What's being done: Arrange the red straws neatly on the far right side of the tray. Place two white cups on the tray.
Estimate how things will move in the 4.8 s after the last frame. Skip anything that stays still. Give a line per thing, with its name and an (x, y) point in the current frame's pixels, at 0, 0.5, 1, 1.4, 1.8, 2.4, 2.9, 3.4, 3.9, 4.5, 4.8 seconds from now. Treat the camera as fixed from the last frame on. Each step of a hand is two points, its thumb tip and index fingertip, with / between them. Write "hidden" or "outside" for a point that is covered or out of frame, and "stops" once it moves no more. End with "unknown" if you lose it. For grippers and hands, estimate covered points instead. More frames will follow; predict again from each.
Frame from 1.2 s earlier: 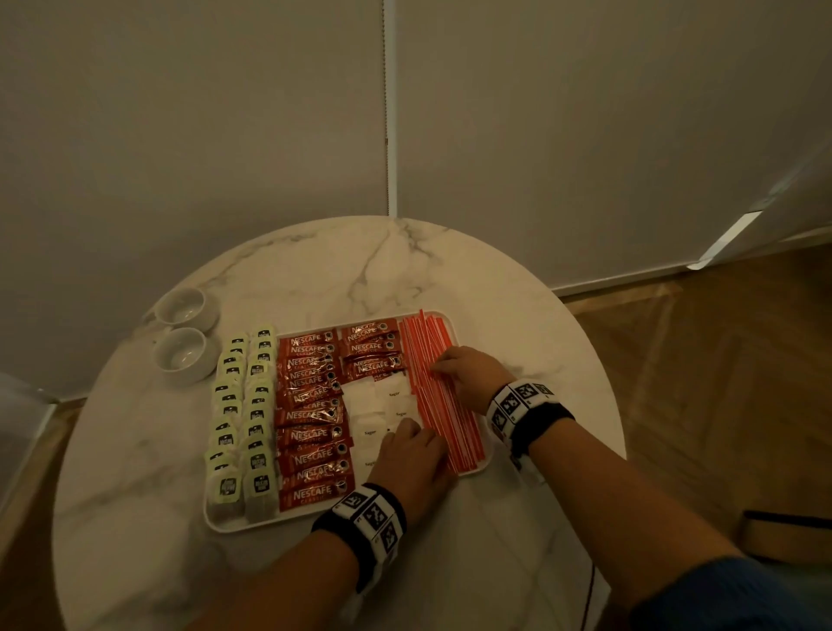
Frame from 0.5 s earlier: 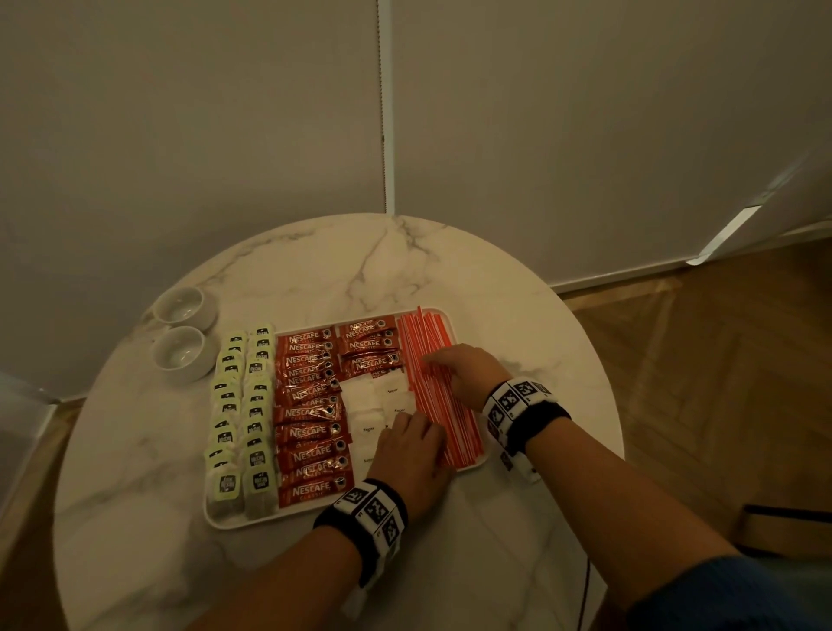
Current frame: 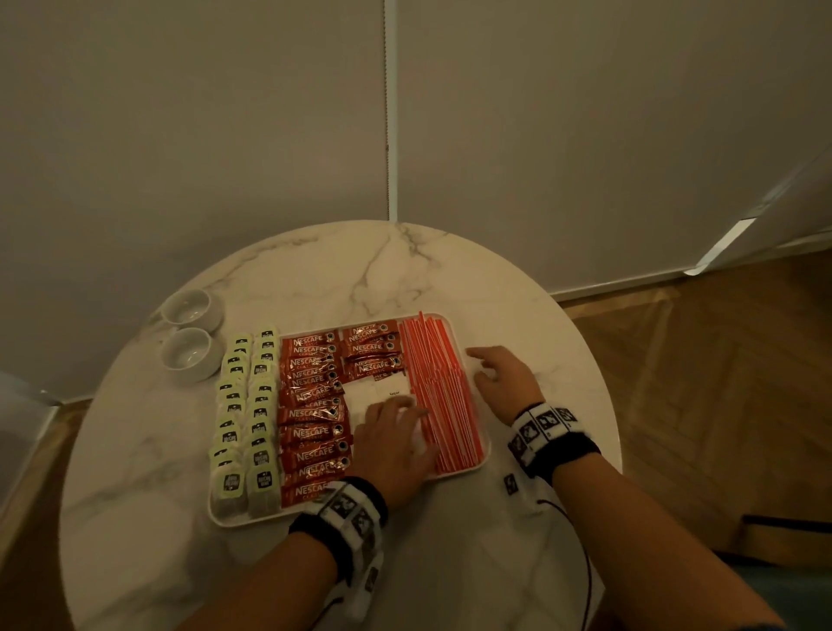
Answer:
white tray of coffee supplies: (347, 419) (348, 410) (347, 378) (345, 346) (346, 340) (340, 332) stops
small white cup: (191, 311) (191, 311) (191, 311) (191, 311) (191, 311) (191, 311) (186, 309) (231, 262) (328, 241) (309, 231) (309, 231)
small white cup: (190, 354) (190, 354) (190, 354) (190, 354) (190, 354) (189, 347) (195, 356) (193, 361) (207, 341) (269, 292) (322, 266)
left hand: (437, 440)/(428, 403) (210, 456)/(213, 454) (216, 426)/(229, 420) (219, 396)/(234, 384) (219, 389)/(230, 376) (231, 352)/(169, 329) (218, 356)/(177, 339) (221, 365)/(180, 345) (236, 344)/(193, 322) (295, 298)/(259, 277) (340, 291)/(307, 254)
right hand: (475, 371)/(467, 349) (484, 431)/(486, 431) (484, 411)/(480, 413) (477, 376)/(475, 375) (471, 366)/(473, 368) (264, 298)/(251, 277) (179, 327)/(179, 282) (213, 280)/(236, 240) (311, 250)/(339, 224) (293, 239)/(312, 231) (314, 281)/(302, 251)

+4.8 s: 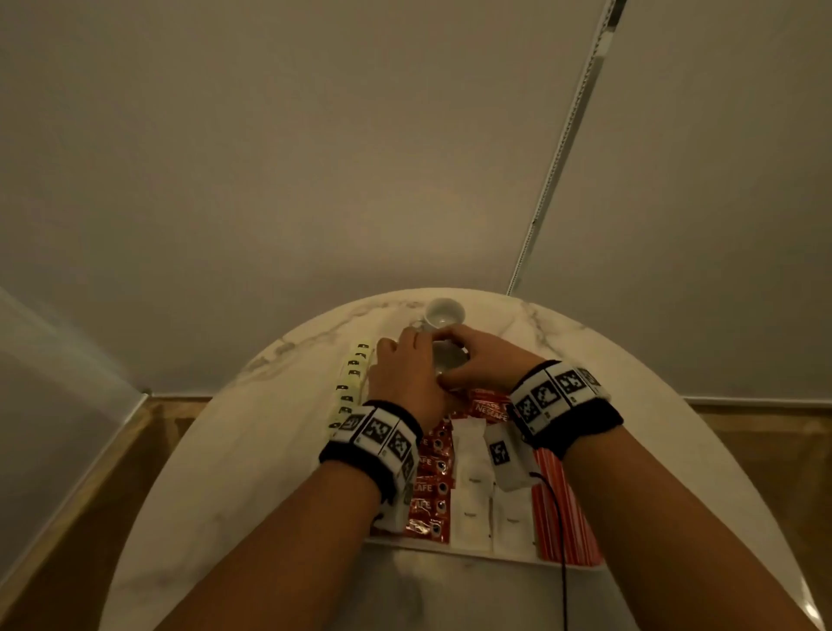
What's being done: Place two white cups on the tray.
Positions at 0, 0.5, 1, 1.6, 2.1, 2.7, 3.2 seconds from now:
small white cup: (447, 359) (468, 325) (489, 319) (494, 324) (492, 324) (497, 326) (501, 328)
left hand: (462, 393)/(431, 338) (483, 356)/(434, 285) (363, 388)/(345, 351) (338, 404)/(327, 372) (339, 399)/(330, 366) (339, 397)/(328, 369) (350, 409)/(342, 382)
right hand: (438, 380)/(427, 337) (450, 339)/(466, 312) (468, 322)/(498, 304) (475, 334)/(501, 301) (473, 339)/(493, 306) (437, 334)/(457, 297) (430, 329)/(431, 322)

